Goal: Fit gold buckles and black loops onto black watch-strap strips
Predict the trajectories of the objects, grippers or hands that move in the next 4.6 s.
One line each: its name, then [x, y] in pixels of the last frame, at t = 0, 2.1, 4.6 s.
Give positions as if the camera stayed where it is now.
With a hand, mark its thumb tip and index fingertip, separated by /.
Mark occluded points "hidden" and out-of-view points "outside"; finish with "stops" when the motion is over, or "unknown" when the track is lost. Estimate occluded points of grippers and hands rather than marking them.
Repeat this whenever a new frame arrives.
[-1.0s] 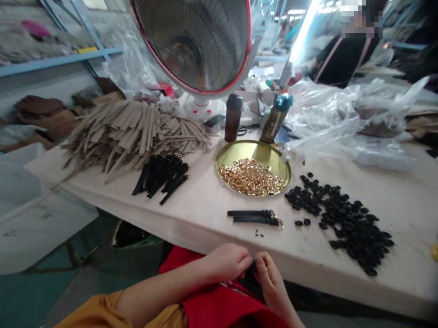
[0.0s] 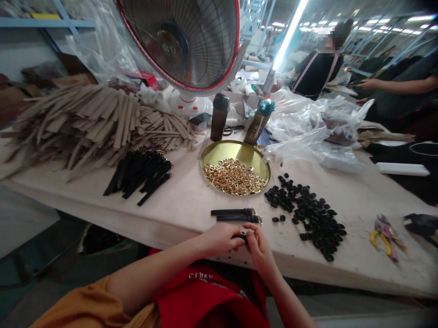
bundle of black straps with gold buckles: [139, 173] [160, 169] [155, 179]
left hand: [245, 240]/[241, 244] [151, 183]/[134, 167] [144, 174]/[148, 172]
right hand: [250, 230]/[245, 226] [143, 182]/[151, 181] [146, 165]/[145, 172]

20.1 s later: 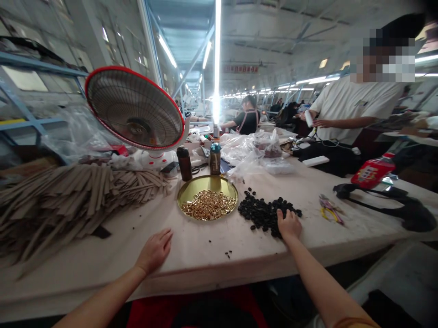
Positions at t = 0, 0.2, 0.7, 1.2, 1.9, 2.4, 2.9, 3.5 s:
left hand: [169, 242]/[173, 233] [170, 241]/[174, 232] [171, 239]/[175, 229] [171, 239]/[175, 231] [164, 247]/[166, 238] [161, 247]/[160, 236] [171, 220]/[169, 212] [217, 237]/[222, 236]
right hand: [279, 210]/[287, 209] [285, 208]/[291, 206] [275, 195]/[272, 196] [270, 233]/[274, 211] [244, 226]/[250, 209] unknown

